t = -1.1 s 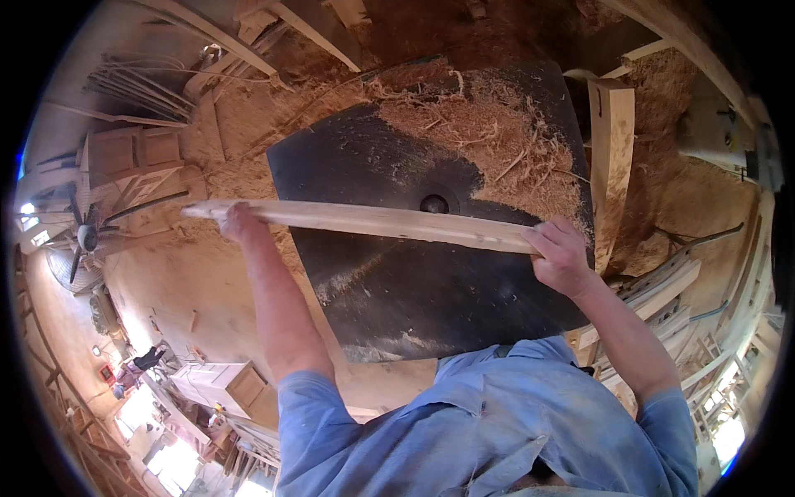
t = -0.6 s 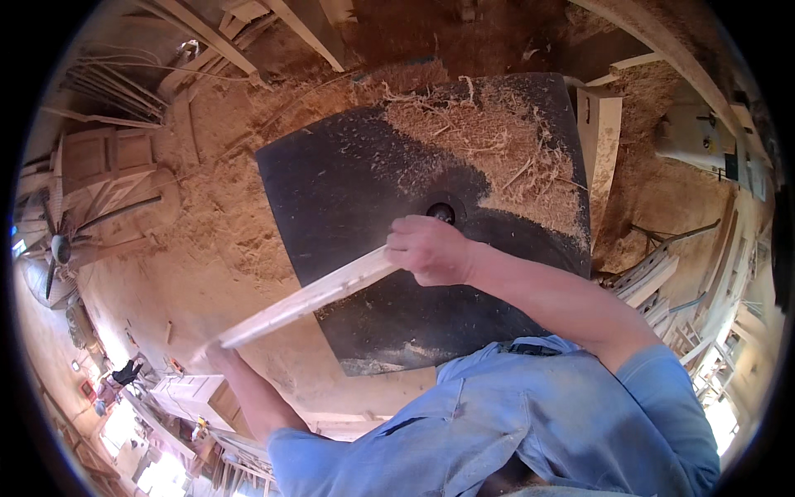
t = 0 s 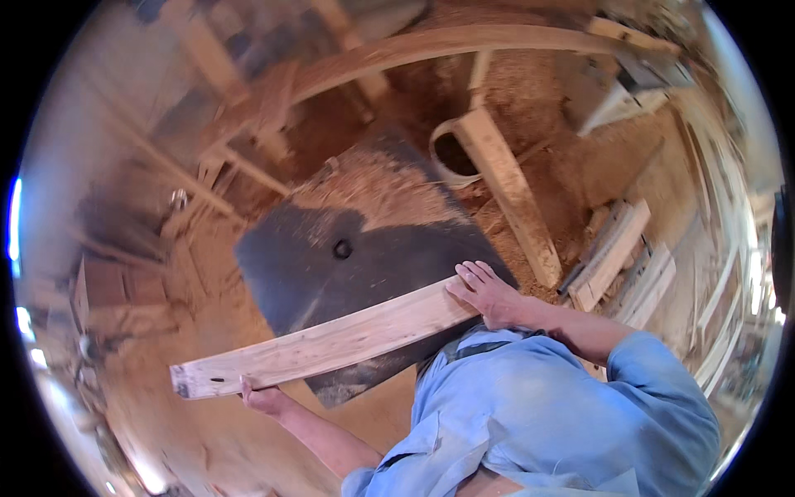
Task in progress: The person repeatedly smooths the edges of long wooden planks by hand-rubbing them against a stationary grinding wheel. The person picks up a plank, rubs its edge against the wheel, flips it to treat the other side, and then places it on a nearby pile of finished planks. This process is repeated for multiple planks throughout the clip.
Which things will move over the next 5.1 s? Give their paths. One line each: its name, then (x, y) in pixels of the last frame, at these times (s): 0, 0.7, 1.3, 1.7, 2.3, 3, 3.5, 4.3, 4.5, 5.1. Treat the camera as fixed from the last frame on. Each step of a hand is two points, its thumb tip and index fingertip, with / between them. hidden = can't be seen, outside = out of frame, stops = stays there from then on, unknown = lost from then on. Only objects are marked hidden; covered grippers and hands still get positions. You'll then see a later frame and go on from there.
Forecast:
pale wooden plank with dark knot: (342, 342) (639, 244) (661, 332) (646, 311) (646, 300) stops
smooth light wooden plank: (611, 255) (611, 255) (611, 255) (611, 255) (613, 254) (639, 283) (604, 242) (361, 287) (358, 282) (417, 287)
left hand: (244, 379)/(237, 370) (601, 325)/(607, 294) (466, 341)/(461, 319) (449, 368)/(432, 345) (464, 397)/(447, 381) (486, 362)/(477, 343) (589, 295)/(572, 274) (289, 271)/(271, 272) (261, 261)/(249, 258) (336, 262)/(317, 253)
right hand: (481, 311)/(450, 286) (577, 362)/(608, 347) (608, 375)/(627, 382) (594, 348)/(614, 353) (571, 282)/(594, 285) (630, 316)/(625, 312) (614, 371)/(609, 351) (533, 307)/(513, 292) (530, 302)/(512, 286) (595, 307)/(580, 295)

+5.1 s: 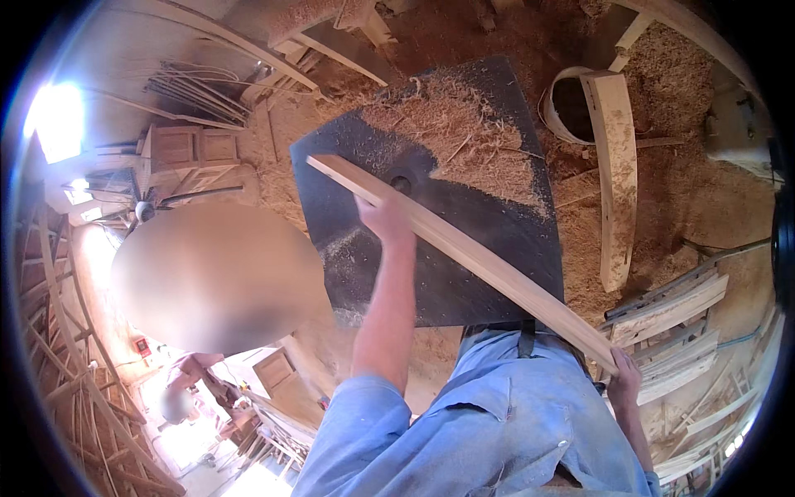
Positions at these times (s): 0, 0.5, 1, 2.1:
smooth light wooden plank: (467, 252) (515, 285) (510, 277) (369, 199)
left hand: (389, 198)/(372, 180) (473, 245)/(439, 235) (460, 236)/(434, 219) (289, 211)/(284, 204)
right hand: (618, 369)/(614, 349) (643, 396)/(643, 382) (645, 385)/(646, 371) (524, 207)/(512, 195)

